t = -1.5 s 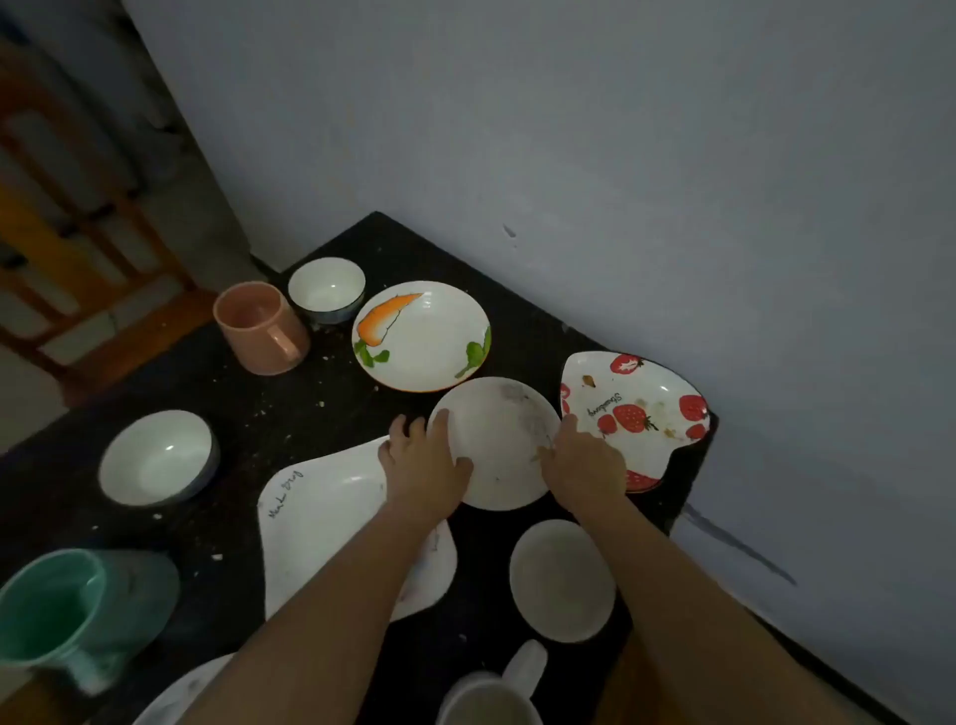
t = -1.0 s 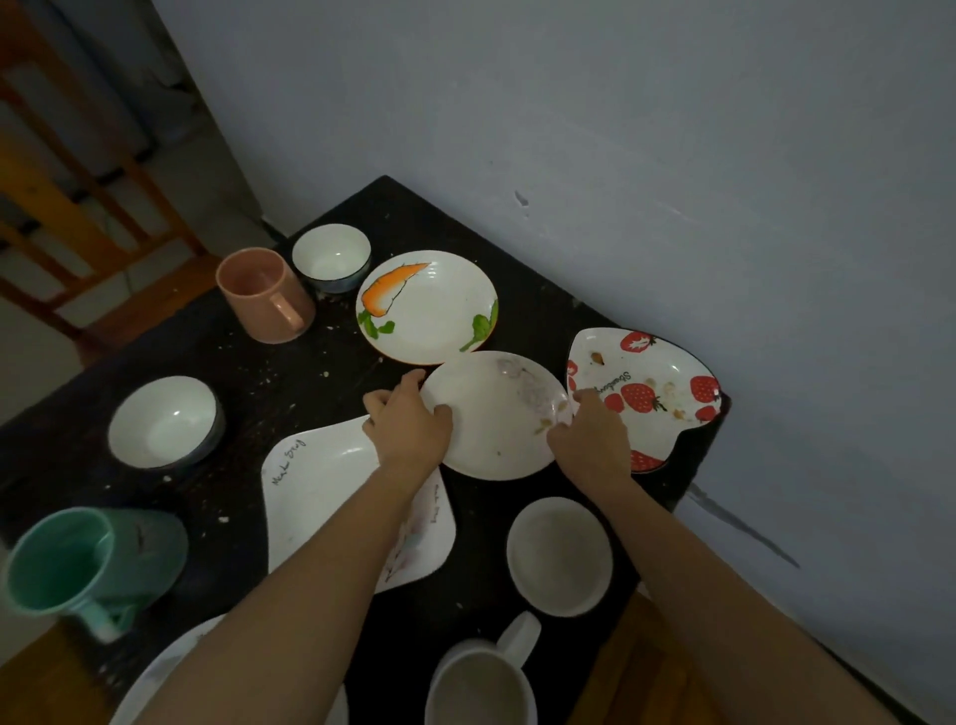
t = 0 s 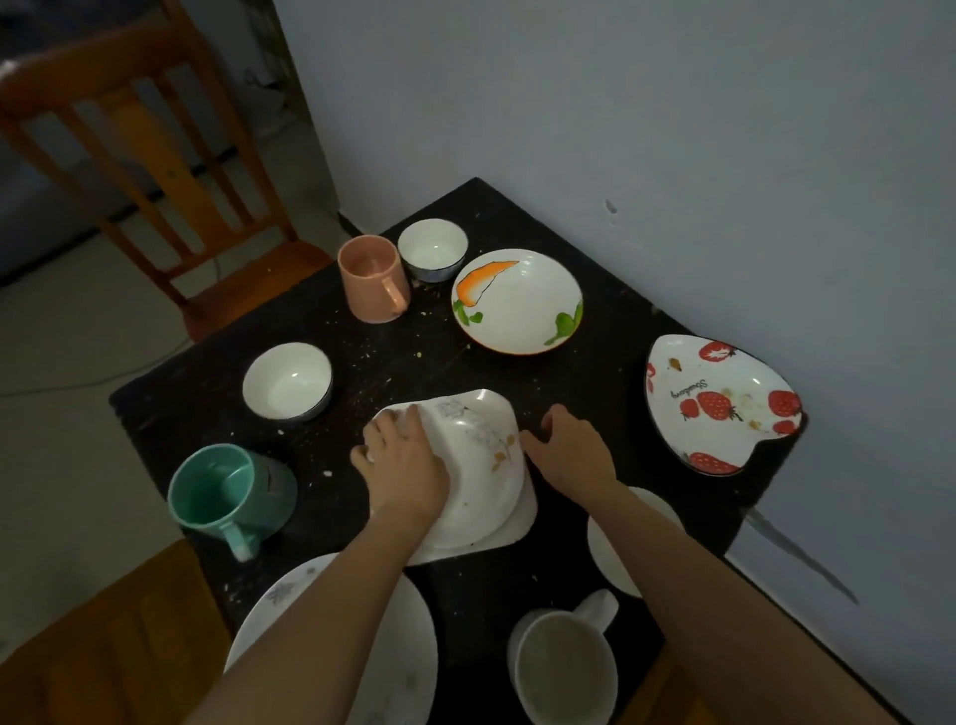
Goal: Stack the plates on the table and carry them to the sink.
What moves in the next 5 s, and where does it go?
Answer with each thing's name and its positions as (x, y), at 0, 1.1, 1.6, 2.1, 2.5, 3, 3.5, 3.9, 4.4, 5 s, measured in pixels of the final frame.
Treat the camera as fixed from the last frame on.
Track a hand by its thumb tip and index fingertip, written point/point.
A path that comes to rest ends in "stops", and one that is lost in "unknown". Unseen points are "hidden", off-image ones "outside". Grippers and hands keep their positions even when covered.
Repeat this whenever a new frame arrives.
strawberry-pattern plate: (720, 402) (695, 408) (473, 454) (439, 474) (347, 594) stops
large round white plate with gray flowers: (358, 650) (358, 650) (358, 650) (358, 650) (331, 686) (346, 655) (366, 555) (462, 441) (458, 457) (455, 504)
left hand: (431, 452)/(408, 403) (619, 430)/(615, 410) (390, 465)/(377, 441) (378, 475)/(367, 457) (291, 578)/(275, 554) (250, 668)/(227, 665) (220, 558)/(228, 552) (358, 441)/(349, 438) (362, 443)/(356, 424) (477, 325)/(461, 335)
right hand: (522, 433)/(541, 426) (750, 384)/(750, 424) (552, 427)/(551, 447) (533, 443)/(537, 460) (408, 545)/(421, 543) (407, 653)/(425, 591) (441, 554)/(438, 544) (529, 426)/(532, 424) (519, 423)/(526, 426) (558, 335)/(565, 350)

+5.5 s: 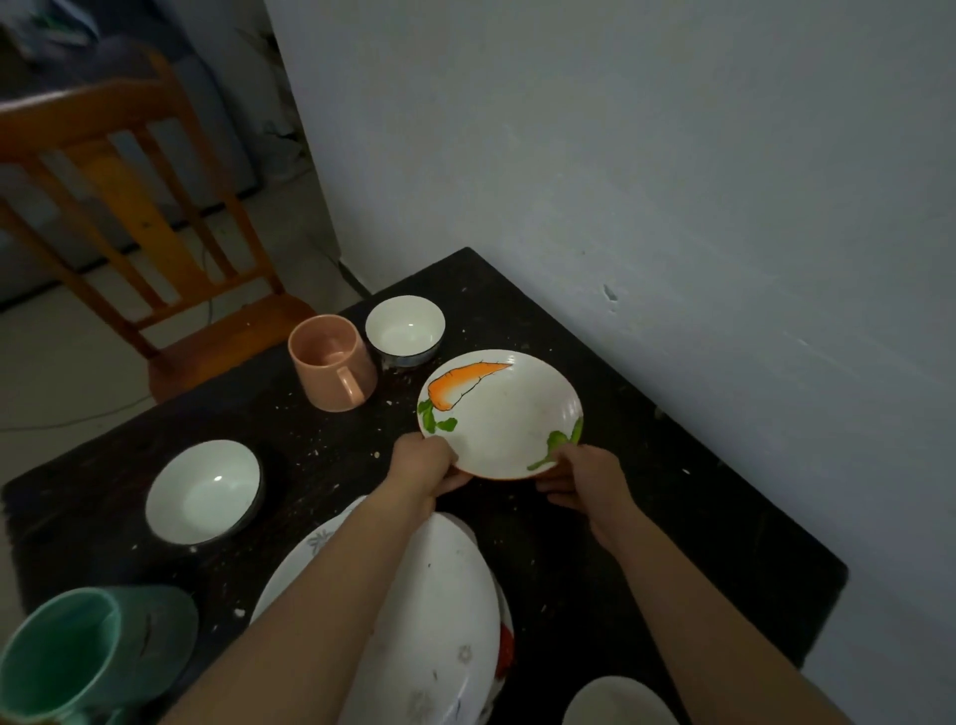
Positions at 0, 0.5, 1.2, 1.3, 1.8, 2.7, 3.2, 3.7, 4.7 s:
strawberry-pattern plate: (505, 646) (505, 646) (505, 646) (505, 646) (325, 719) outside outside hidden hidden
large round white plate with gray flowers: (418, 620) (418, 620) (426, 649) (427, 653) (433, 675) (431, 681) outside hidden hidden
carrot-pattern plate: (499, 414) (429, 535) (374, 634) (376, 633) (380, 617) (381, 669) hidden hidden hidden
left hand: (450, 461)/(452, 436) (323, 568)/(342, 534) (256, 630)/(241, 590) (257, 623)/(245, 579) (272, 633)/(267, 626) (238, 717)/(308, 661) unknown
right hand: (551, 449)/(541, 453) (525, 505)/(517, 540) (462, 595)/(486, 639) (466, 597)/(490, 634) (457, 569)/(498, 560) (469, 679)/(490, 642) unknown

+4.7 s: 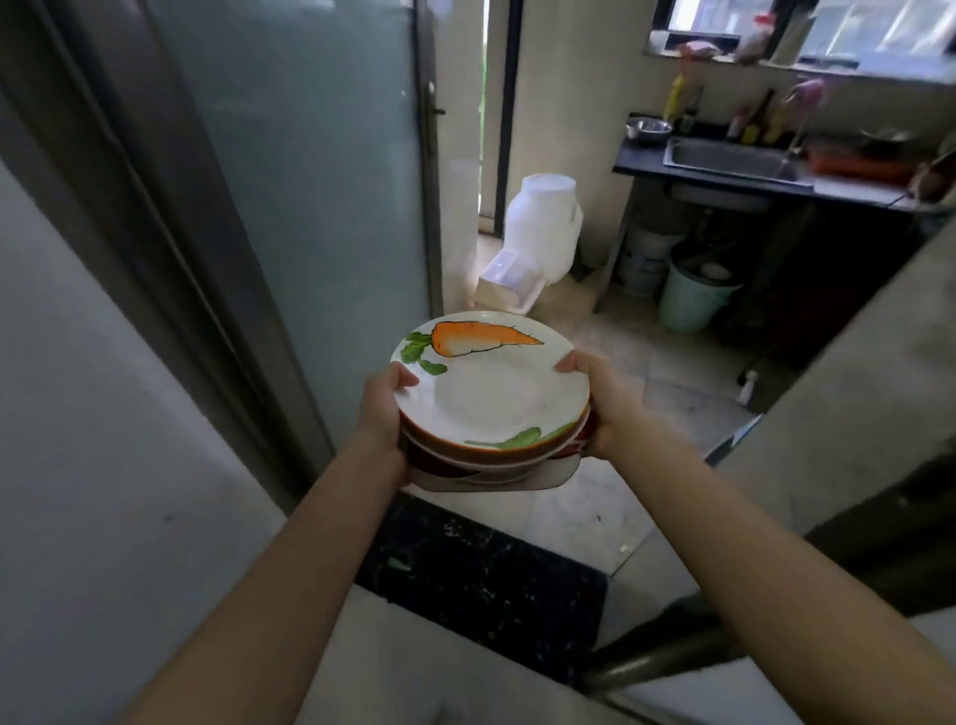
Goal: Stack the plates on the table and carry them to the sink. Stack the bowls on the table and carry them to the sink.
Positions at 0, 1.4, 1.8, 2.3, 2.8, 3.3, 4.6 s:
square white plate with lettering: (493, 480) (698, 179) (730, 161) (728, 152) hidden hidden (730, 139)
strawberry-pattern plate: (441, 466) (677, 188) (710, 171) hidden hidden hidden hidden
large round white plate with gray flowers: (493, 465) (702, 173) (734, 156) (729, 149) (705, 166) (698, 176) (729, 137)
carrot-pattern plate: (490, 381) (717, 126) (746, 115) (740, 114) (712, 140) (703, 152) (724, 123)
left hand: (421, 380)/(443, 373) (688, 133)/(697, 139) (720, 122)/(725, 130) (716, 126)/(720, 131) (693, 152)/(693, 161) (681, 169)/(684, 174) (682, 142)/(670, 142)
right hand: (552, 373)/(531, 376) (741, 147)/(729, 155) (767, 134)/(756, 140) (753, 132)/(743, 144) (722, 160)/(715, 167) (714, 167)/(706, 176) (696, 146)/(690, 142)

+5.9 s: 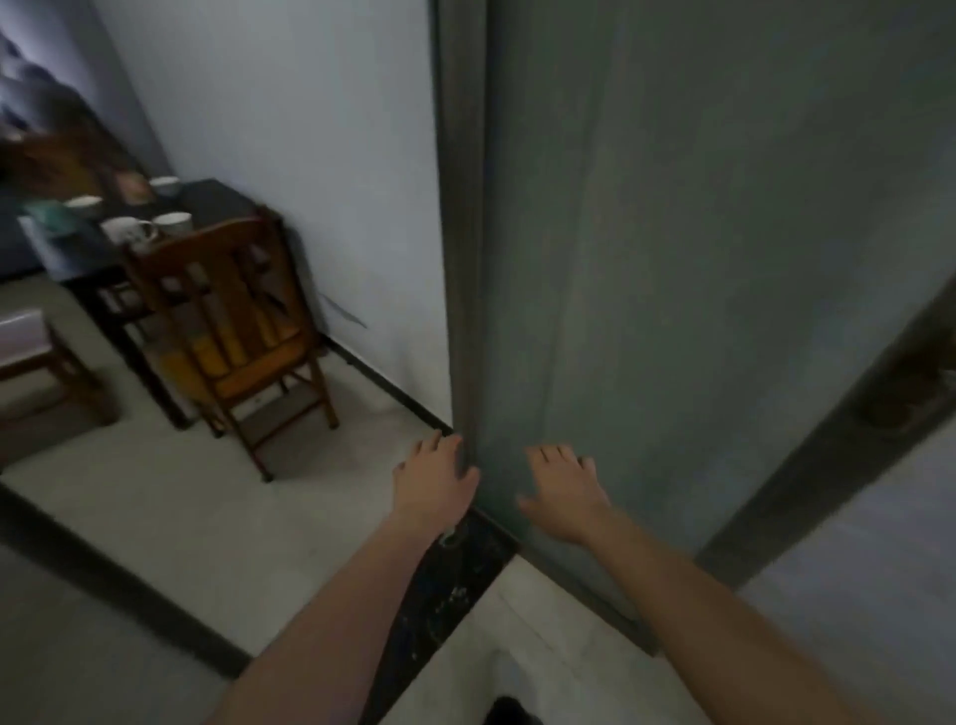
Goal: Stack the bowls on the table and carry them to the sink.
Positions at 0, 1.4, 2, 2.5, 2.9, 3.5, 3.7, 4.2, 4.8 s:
small bowl with white inside: (173, 223) (173, 223) (173, 223) (173, 223) (172, 223) (180, 232) (179, 231) (152, 213) (118, 211)
small bowl with white inside: (84, 205) (84, 205) (84, 205) (84, 205) (84, 205) (82, 205) (95, 205) (116, 210) (114, 218)
left hand: (474, 463)/(460, 432) (69, 216)/(53, 211) (47, 216)/(42, 217) (59, 205)/(61, 211) (81, 205)/(87, 217) (86, 207)/(90, 220) (90, 207)/(92, 219) (103, 214)/(111, 221) (98, 206)/(114, 220)
right hand: (516, 489)/(527, 447) (109, 219)/(117, 209) (90, 217)/(105, 212) (119, 202)/(138, 206) (163, 217)/(183, 210) (171, 224)/(190, 217) (171, 222)/(188, 218) (151, 199)/(154, 203) (123, 199)/(128, 202)

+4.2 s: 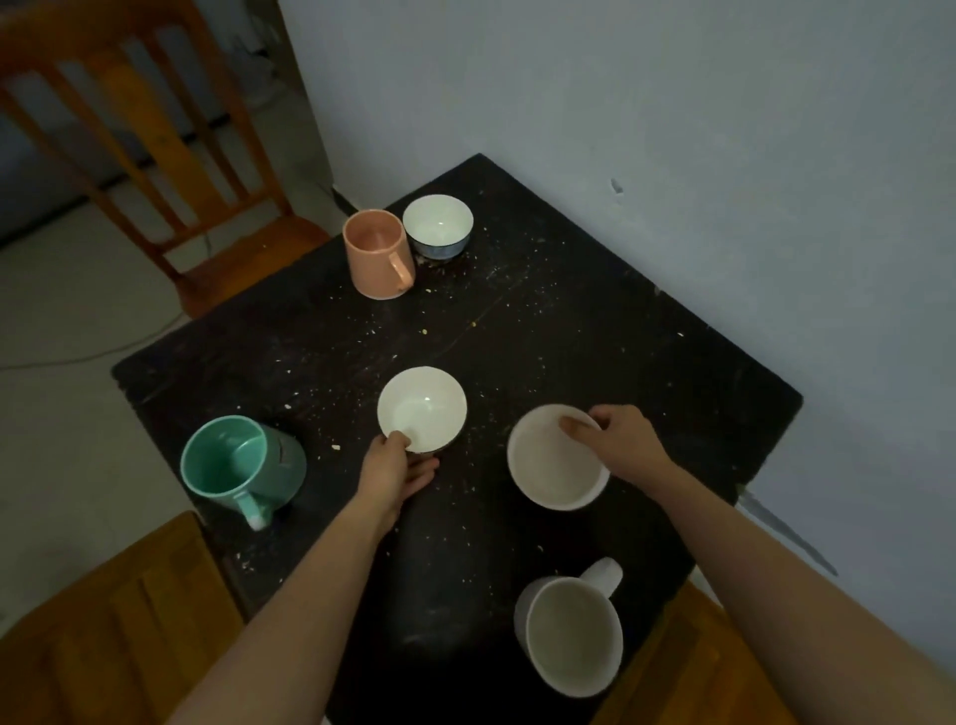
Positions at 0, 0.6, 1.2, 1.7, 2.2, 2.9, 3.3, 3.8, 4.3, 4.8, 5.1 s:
small bowl with white inside: (557, 456) (423, 404) (435, 413) (438, 415) (429, 419) (429, 444) (472, 500) outside hidden hidden hidden
small bowl with white inside: (421, 410) (429, 447) hidden hidden hidden (427, 448) (524, 566) outside hidden hidden hidden
small bowl with white inside: (438, 226) (438, 226) (440, 223) (462, 226) (441, 352) (431, 399) (483, 436) outside hidden hidden hidden
left hand: (406, 443)/(405, 434) (377, 405)/(404, 418) (387, 393)/(411, 403) (385, 391)/(412, 408) (381, 390)/(406, 404) (381, 395)/(411, 411) (429, 432)/(445, 445) outside unknown
right hand: (563, 420)/(569, 431) (443, 377)/(458, 390) (432, 247)/(429, 271) (455, 253)/(445, 257) (465, 351)/(466, 374) (454, 397)/(458, 394) (517, 460)/(513, 463) outside unknown

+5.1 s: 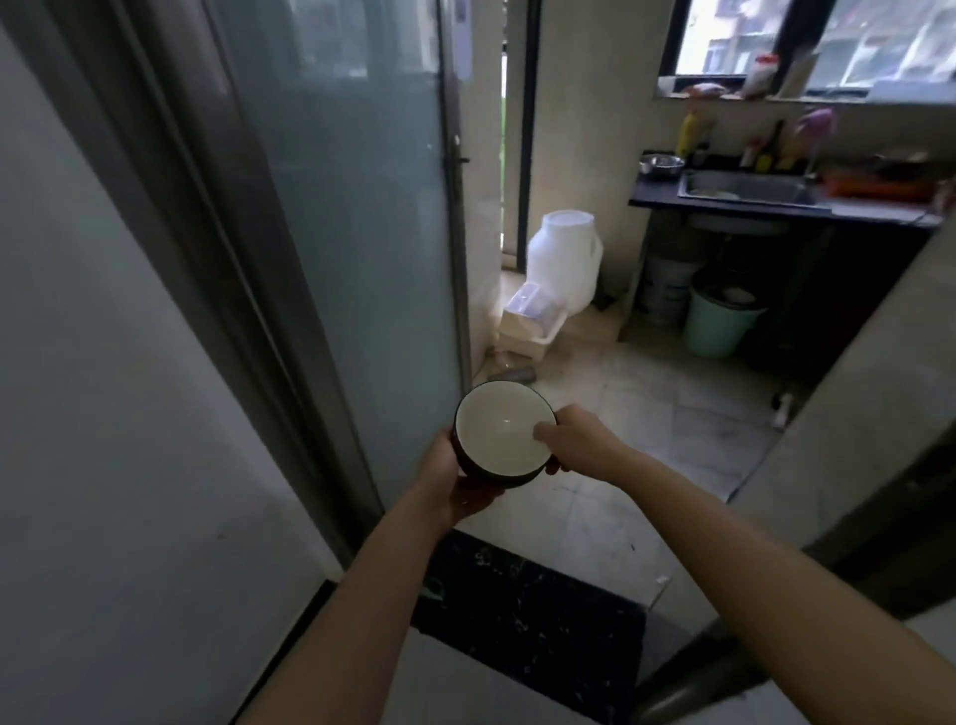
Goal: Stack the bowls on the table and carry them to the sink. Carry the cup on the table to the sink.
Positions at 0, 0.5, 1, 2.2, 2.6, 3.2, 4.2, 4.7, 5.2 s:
small bowl with white inside: (499, 478) (596, 310) (682, 227) hidden hidden hidden (761, 209) (761, 209) hidden
small bowl with white inside: (496, 484) (592, 318) (678, 235) hidden hidden hidden (759, 215) (759, 215) hidden
small bowl with white inside: (505, 429) (609, 293) (691, 217) (769, 173) (768, 190) (753, 213) (763, 197) (763, 197) hidden
left hand: (463, 426)/(495, 449) (584, 285)/(594, 297) (672, 209)/(680, 216) (759, 170)/(754, 178) (756, 184)/(756, 187) (744, 200)/(745, 204) (740, 174)/(734, 175) (687, 178)/(675, 179) (599, 215)/(581, 218)
right hand: (538, 429)/(538, 450) (627, 296)/(623, 309) (707, 219)/(705, 230) (783, 171)/(788, 170) (780, 187)/(777, 187) (763, 213)/(759, 218) (753, 181)/(751, 185) (701, 184)/(693, 180) (610, 223)/(591, 215)

